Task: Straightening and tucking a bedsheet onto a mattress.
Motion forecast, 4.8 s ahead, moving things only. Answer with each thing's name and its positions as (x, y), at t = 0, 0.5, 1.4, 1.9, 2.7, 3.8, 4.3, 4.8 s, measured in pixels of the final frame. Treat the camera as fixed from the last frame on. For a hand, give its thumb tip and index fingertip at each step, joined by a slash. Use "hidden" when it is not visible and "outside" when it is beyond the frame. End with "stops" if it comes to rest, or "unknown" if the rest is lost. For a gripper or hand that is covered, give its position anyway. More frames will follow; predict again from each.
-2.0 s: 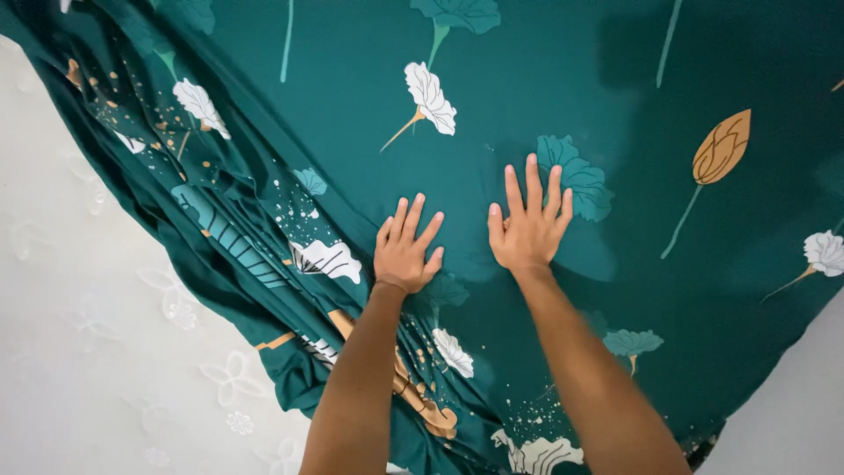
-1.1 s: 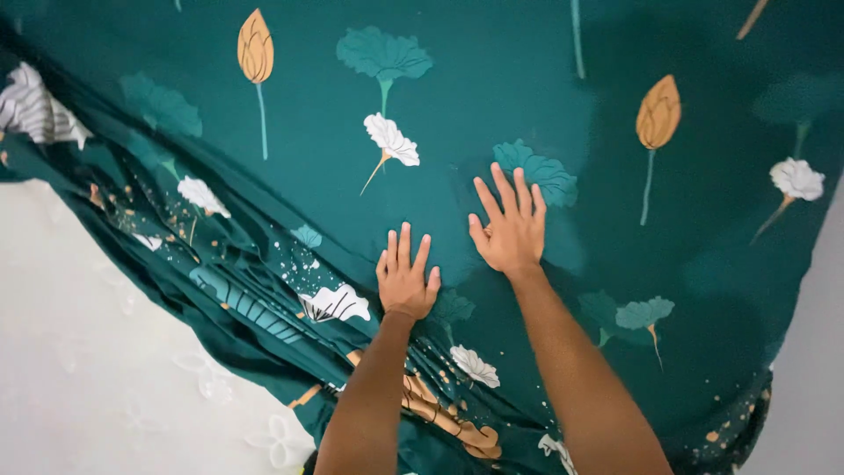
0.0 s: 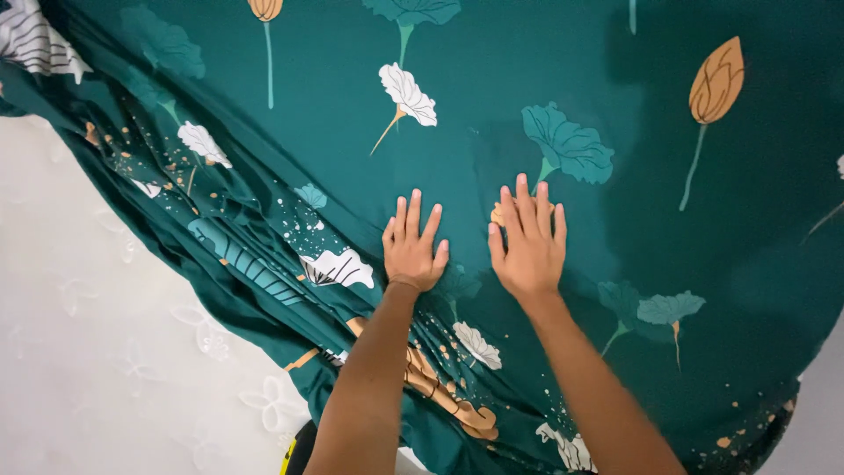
dark green floral bedsheet: (475, 191) (464, 211) (340, 149) (335, 101) (336, 94) (333, 83) (318, 96) (311, 148)
left hand: (445, 242)/(438, 205) (438, 246)/(431, 208) (255, 153)/(243, 99) (263, 151)/(259, 103) (262, 146)/(262, 102) (262, 146)/(262, 102) (265, 144)/(262, 104) (257, 165)/(258, 122)
right hand: (493, 228)/(504, 190) (485, 232)/(496, 193) (301, 158)/(300, 113) (316, 154)/(312, 124) (320, 154)/(318, 118) (315, 152)/(315, 118) (316, 156)/(317, 121) (291, 168)/(289, 130)

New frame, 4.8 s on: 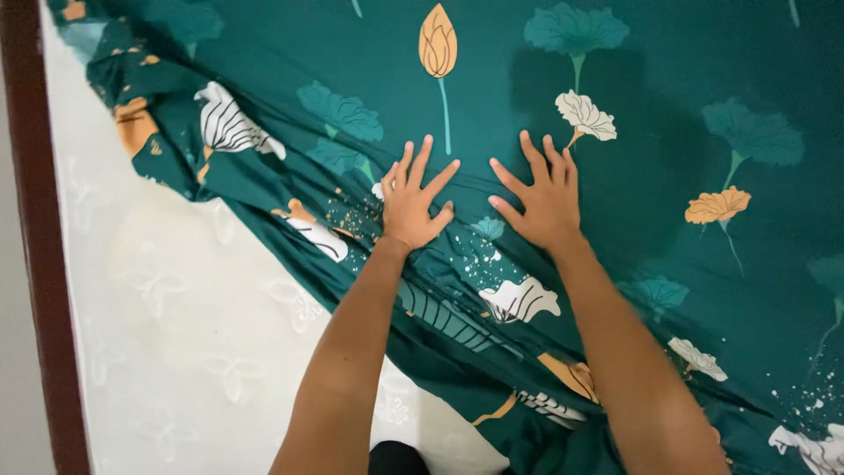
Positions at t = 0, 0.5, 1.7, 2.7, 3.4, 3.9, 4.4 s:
dark green floral bedsheet: (514, 178) (540, 194) (441, 147) (448, 83) (450, 104) (401, 116) (405, 120)
left hand: (450, 206)/(458, 164) (439, 211)/(448, 196) (331, 165)/(321, 124) (339, 163)/(333, 125) (342, 166)/(336, 128) (335, 158)/(328, 120) (337, 161)/(328, 121)
right hand: (492, 201)/(492, 165) (491, 225)/(487, 202) (374, 169)/(382, 124) (380, 164)/(386, 122) (382, 166)/(390, 125) (374, 156)/(385, 120) (371, 157)/(382, 118)

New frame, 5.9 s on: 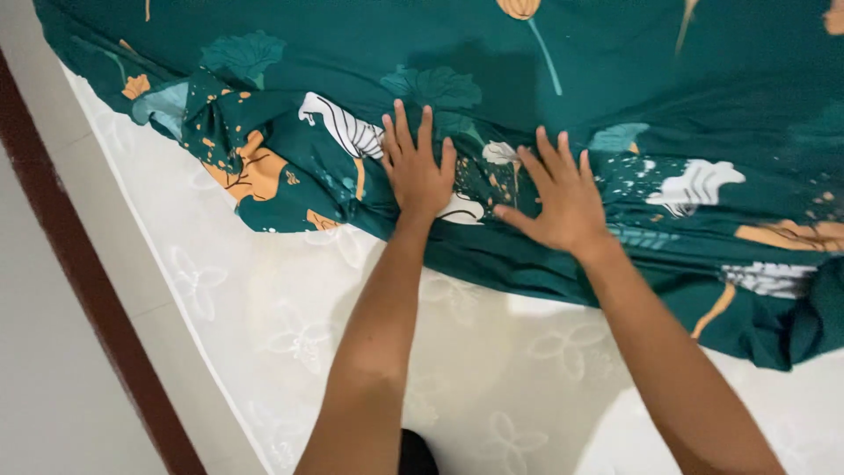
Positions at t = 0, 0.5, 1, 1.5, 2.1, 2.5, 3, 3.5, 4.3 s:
dark green floral bedsheet: (514, 119) (515, 134) (531, 136) (546, 179) (549, 201) (558, 195) (584, 202) (641, 251) (679, 248)
left hand: (449, 143)/(427, 107) (421, 224)/(426, 181) (393, 269)/(402, 256) (505, 330)/(497, 267) (536, 323)/(531, 264) (538, 327)/(530, 265) (525, 313)/(534, 280) (570, 411)/(569, 350) (710, 394)/(711, 346)
right hand: (498, 214)/(522, 149) (516, 233)/(514, 188) (502, 305)/(500, 271) (567, 323)/(598, 266) (586, 320)/(622, 276) (584, 319)/(620, 277) (633, 327)/(638, 308) (634, 415)/(663, 377) (752, 391)/(774, 355)

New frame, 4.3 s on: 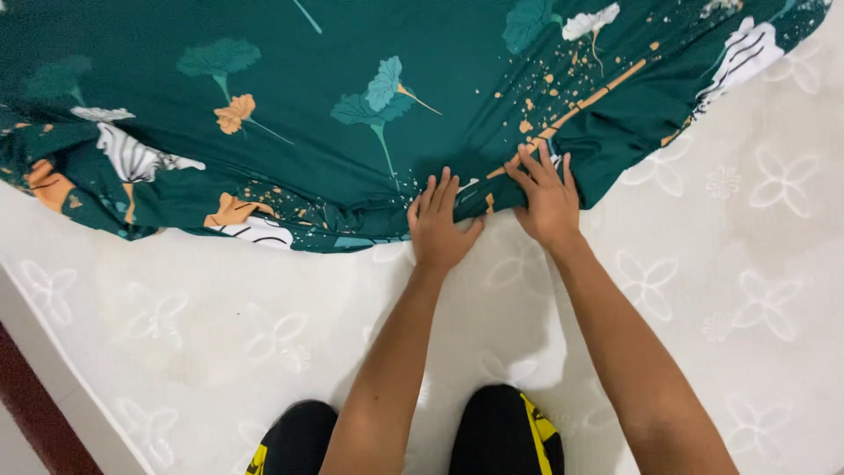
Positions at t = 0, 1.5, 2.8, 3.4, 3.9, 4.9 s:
dark green floral bedsheet: (382, 106) (301, 125) (155, 54) (188, 53) (165, 45) (186, 61)
left hand: (481, 220)/(457, 177) (173, 258)/(136, 226) (123, 162)/(106, 137) (140, 162)/(121, 138) (125, 155)/(98, 129) (140, 169)/(112, 142)
right hand: (520, 209)/(506, 167) (264, 251)/(257, 186) (146, 158)/(137, 115) (168, 159)/(163, 118) (174, 160)/(168, 121) (157, 163)/(148, 121)

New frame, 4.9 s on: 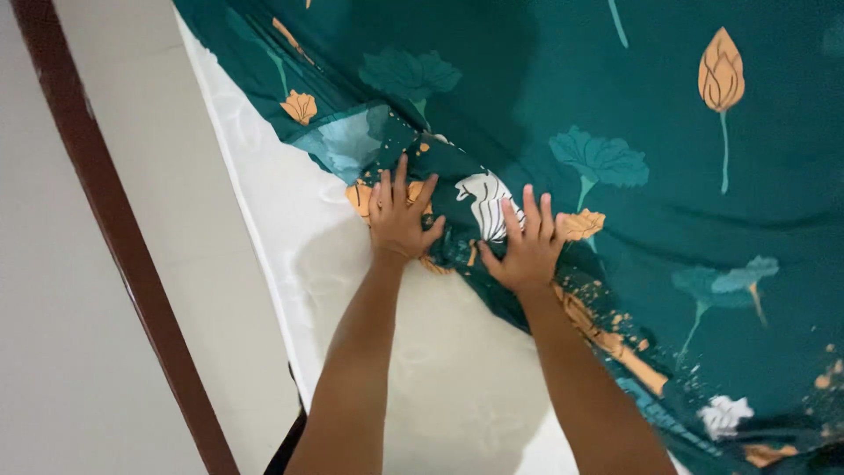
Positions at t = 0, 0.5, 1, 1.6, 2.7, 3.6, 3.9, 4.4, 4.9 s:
dark green floral bedsheet: (593, 165) (514, 156) (510, 156) (499, 156) (463, 89) (437, 81) (420, 94) (639, 115) (639, 115)
left hand: (443, 216)/(433, 175) (442, 218)/(435, 174) (442, 218)/(436, 172) (440, 216)/(435, 173) (424, 220)/(422, 173) (287, 123)/(315, 116) (216, 170)/(249, 165) (57, 323)/(69, 292) outside
right hand: (481, 240)/(506, 201) (482, 239)/(507, 199) (482, 238)/(506, 199) (480, 238)/(505, 197) (459, 252)/(495, 236) (385, 218)/(401, 185) (298, 271)/(317, 241) outside outside

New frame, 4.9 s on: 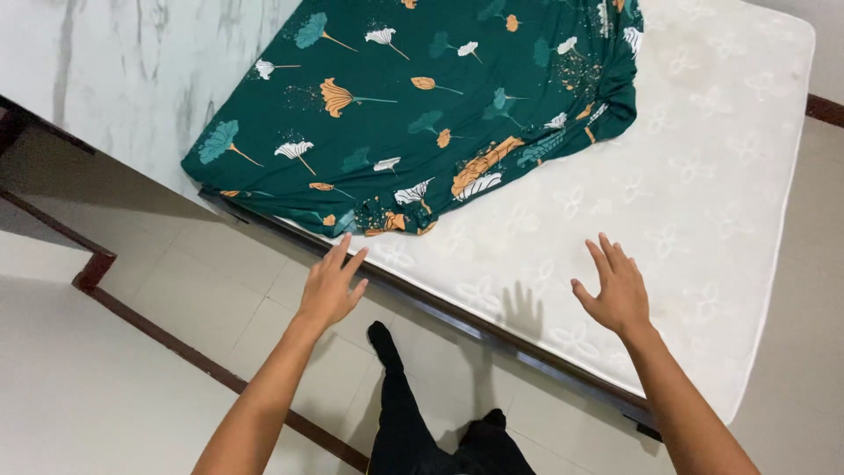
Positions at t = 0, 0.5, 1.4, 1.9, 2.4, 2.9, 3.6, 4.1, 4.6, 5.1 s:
dark green floral bedsheet: (429, 106) (429, 106) (429, 106) (429, 106) (429, 106) (429, 106) (419, 114) (418, 117) (419, 127) (423, 130)
left hand: (364, 283)/(365, 249) (354, 275)/(358, 243) (387, 221)/(384, 190) (423, 201)/(417, 173) (424, 191)/(420, 167) (453, 200)/(448, 169) (453, 206)/(457, 193) (489, 208)/(481, 181) (485, 212)/(485, 189) (493, 222)/(497, 199)
right hand: (574, 282)/(588, 239) (595, 285)/(624, 240) (586, 220)/(609, 177) (578, 190)/(592, 151) (537, 184)/(548, 153) (498, 193)/(505, 162) (498, 196)/(490, 180) (516, 199)/(515, 167) (515, 189)/(509, 163) (539, 215)/(535, 192)

